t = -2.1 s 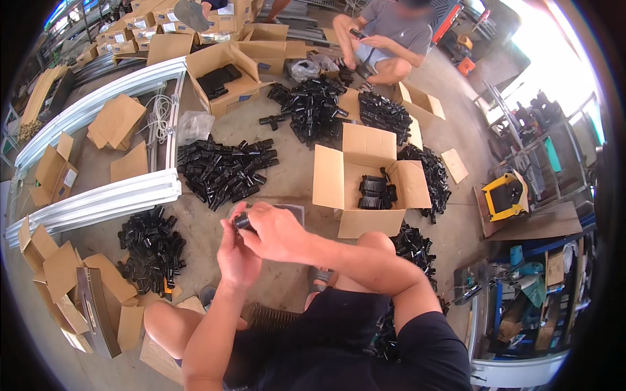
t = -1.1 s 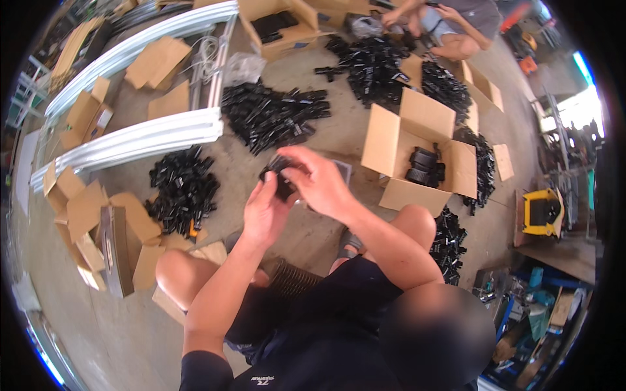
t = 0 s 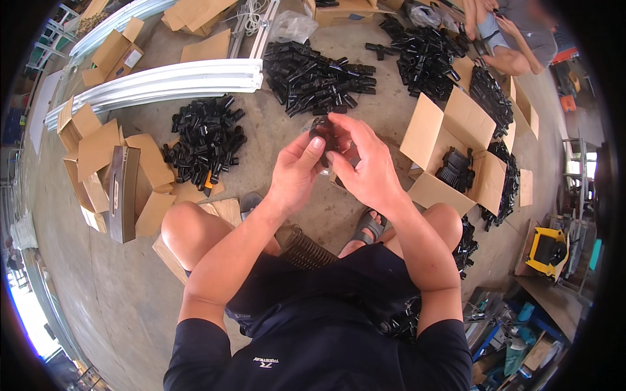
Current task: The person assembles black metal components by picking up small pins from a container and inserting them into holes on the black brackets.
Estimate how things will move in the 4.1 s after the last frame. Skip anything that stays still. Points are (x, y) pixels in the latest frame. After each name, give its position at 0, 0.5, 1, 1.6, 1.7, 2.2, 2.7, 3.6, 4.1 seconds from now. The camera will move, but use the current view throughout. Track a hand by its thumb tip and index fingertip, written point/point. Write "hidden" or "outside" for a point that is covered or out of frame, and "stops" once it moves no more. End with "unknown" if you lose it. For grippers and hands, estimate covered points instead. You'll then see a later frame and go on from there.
black metal pipe clamp bracket: (324, 137) (335, 146) (339, 140) (343, 144) (345, 138) (324, 127) (318, 127) (324, 141) (331, 143)
left hand: (319, 138)/(337, 129) (335, 163)/(338, 137) (332, 165)/(331, 136) (335, 168)/(337, 138) (337, 166)/(335, 132) (322, 148)/(292, 103) (312, 145)/(290, 104) (315, 156)/(318, 113) (313, 156)/(330, 118)
right hand: (333, 154)/(335, 117) (339, 158)/(335, 132) (341, 156)/(341, 126) (342, 155)/(345, 128) (348, 147)/(350, 123) (375, 105)/(368, 115) (356, 174)/(357, 172) (339, 148)/(341, 137) (336, 149)/(338, 144)

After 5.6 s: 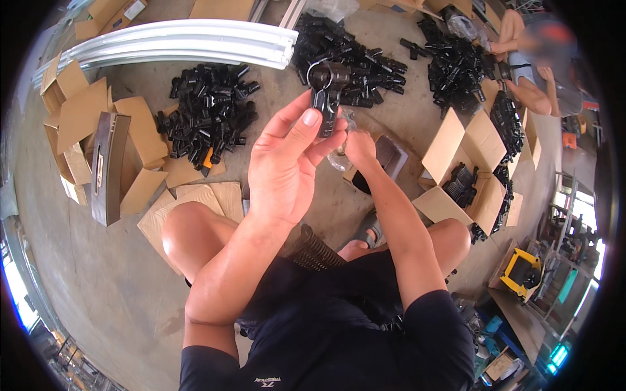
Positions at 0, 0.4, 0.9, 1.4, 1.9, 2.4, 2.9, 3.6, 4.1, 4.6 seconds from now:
black metal pipe clamp bracket: (327, 93) (351, 105) (385, 122) (389, 122) (394, 130) (391, 129) (392, 129) (392, 130) (393, 133) (400, 137)
left hand: (307, 113)/(315, 92) (333, 123)/(339, 106) (365, 136)/(369, 120) (374, 137)/(375, 119) (377, 142)/(380, 125) (375, 145)/(378, 126) (374, 144)/(376, 126) (373, 146)/(377, 127) (376, 150)/(379, 129) (383, 150)/(387, 131)
right hand: (350, 142)/(350, 139) (390, 128)/(389, 115) (399, 142)/(403, 133) (403, 139)/(408, 133) (396, 144)/(409, 147) (399, 147)/(409, 150) (401, 149)/(412, 146) (393, 146)/(404, 145) (396, 148)/(404, 149) (401, 145)/(413, 153)

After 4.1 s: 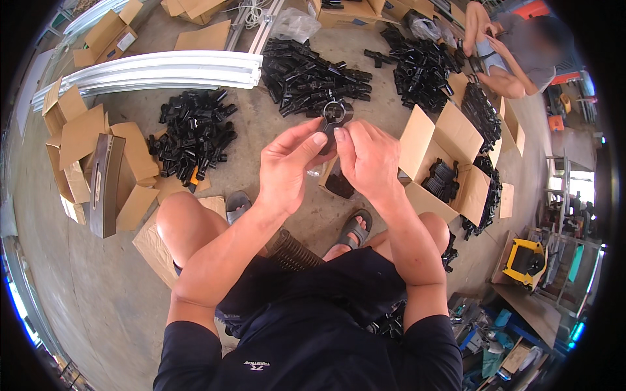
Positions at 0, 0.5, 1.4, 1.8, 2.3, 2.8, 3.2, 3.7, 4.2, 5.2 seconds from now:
black metal pipe clamp bracket: (334, 121) (341, 124) (313, 132) hidden hidden hidden hidden hidden hidden hidden
black metal pipe clamp bracket: hidden hidden hidden hidden hidden hidden (429, 162) (347, 149) (311, 156) (319, 146)
left hand: (319, 137)/(321, 121) (327, 138)/(329, 121) (302, 141)/(303, 129) (243, 131)/(234, 128) (315, 147)/(319, 145) (327, 161)/(327, 161) (347, 165)/(349, 163) (346, 155)/(361, 138) (305, 145)/(322, 136) (298, 140)/(331, 132)
right hand: (339, 134)/(346, 134) (343, 131)/(357, 137) (326, 129)/(341, 140) (344, 131)/(359, 135) (462, 155)/(463, 166) (419, 178)/(423, 183) (429, 168)/(428, 174) (361, 165)/(355, 165) (322, 164)/(325, 160) (314, 169)/(324, 145)

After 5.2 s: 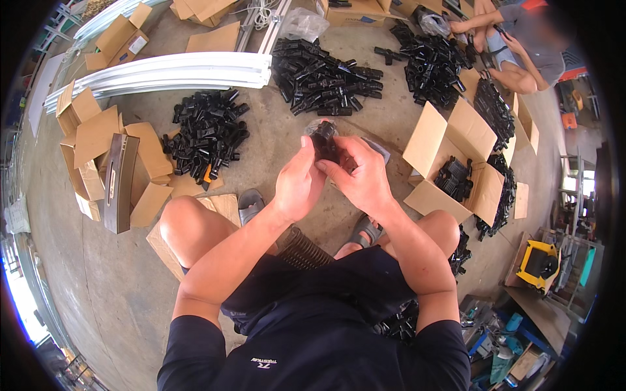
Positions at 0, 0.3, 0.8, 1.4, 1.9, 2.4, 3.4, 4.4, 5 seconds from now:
black metal pipe clamp bracket: (326, 143) (333, 136) (334, 140) (335, 142) (347, 151) (336, 135) (328, 127) hidden (320, 115)
left hand: (304, 136)/(338, 128) (325, 149)/(341, 127) (332, 157)/(338, 129) (332, 163)/(342, 136) (339, 175)/(344, 150) (334, 153)/(319, 115) (325, 140)/(309, 109) (323, 151)/(336, 108) (317, 129)/(313, 111)
right hand: (322, 165)/(331, 141) (333, 164)/(338, 138) (330, 169)/(336, 145) (328, 171)/(335, 147) (351, 163)/(350, 140) (365, 128)/(369, 133) (363, 150)/(360, 145) (346, 153)/(332, 139) (345, 127)/(348, 129)

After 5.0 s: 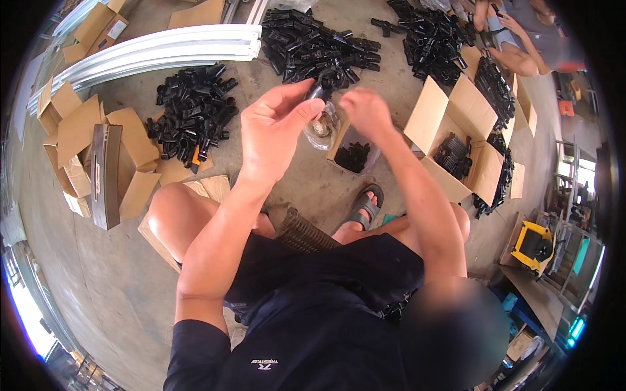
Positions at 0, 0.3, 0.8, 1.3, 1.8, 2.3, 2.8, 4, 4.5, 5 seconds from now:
black metal pipe clamp bracket: (321, 90) (298, 72) (285, 82) (265, 65) (308, 89) (334, 96) (349, 81) (351, 82) (353, 86) (352, 88)
left hand: (318, 105)/(312, 85) (287, 90)/(286, 73) (272, 96)/(277, 84) (255, 79)/(260, 71) (294, 104)/(299, 89) (320, 109)/(321, 94) (338, 96)/(337, 84) (343, 95)/(341, 83) (345, 98)/(345, 87) (342, 102)/(343, 91)
right hand: (344, 102)/(346, 104) (319, 133)/(319, 134) (311, 133)/(314, 129) (305, 111)/(305, 102) (306, 161)/(295, 150) (354, 111)/(354, 99) (370, 98)/(367, 87) (371, 91)/(370, 82) (371, 94)/(371, 86) (368, 99)/(370, 93)

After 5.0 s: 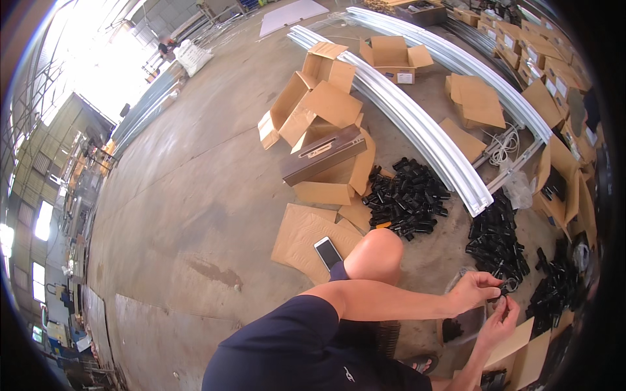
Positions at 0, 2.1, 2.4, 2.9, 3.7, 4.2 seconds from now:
left hand: (496, 292)/(501, 286) (498, 290)/(503, 284) (486, 284)/(491, 276) (485, 293)/(491, 282) stops
right hand: (504, 302)/(507, 299) (511, 305)/(514, 298) (514, 297)/(507, 293) (498, 294)/(497, 290) (498, 297)/(501, 292) (496, 299)/(504, 293)

